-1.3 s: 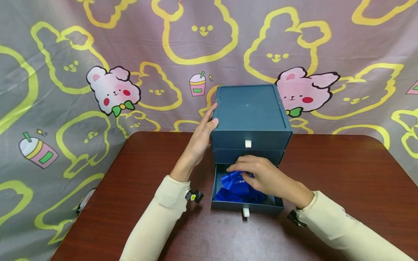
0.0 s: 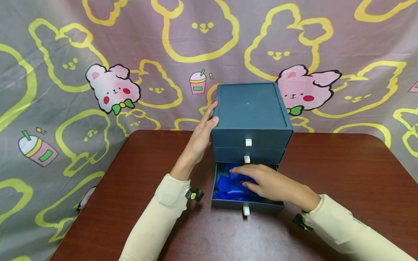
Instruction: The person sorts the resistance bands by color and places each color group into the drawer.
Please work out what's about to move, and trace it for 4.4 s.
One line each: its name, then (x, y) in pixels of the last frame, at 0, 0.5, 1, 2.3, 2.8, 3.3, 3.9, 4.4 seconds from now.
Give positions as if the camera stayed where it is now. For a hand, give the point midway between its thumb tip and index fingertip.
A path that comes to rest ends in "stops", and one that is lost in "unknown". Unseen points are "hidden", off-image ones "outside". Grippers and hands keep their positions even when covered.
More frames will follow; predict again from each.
bunch of blue resistance bands: (236, 187) (240, 185) (240, 185) (240, 185) (242, 180) (243, 171) hidden hidden
teal plastic drawer with white pull tab: (247, 197) (247, 197) (247, 197) (247, 196) (248, 189) (246, 178) (245, 170) (246, 168)
right hand: (236, 179) (244, 185) (248, 199) (245, 216) (244, 206) (244, 188) (245, 177) (244, 173)

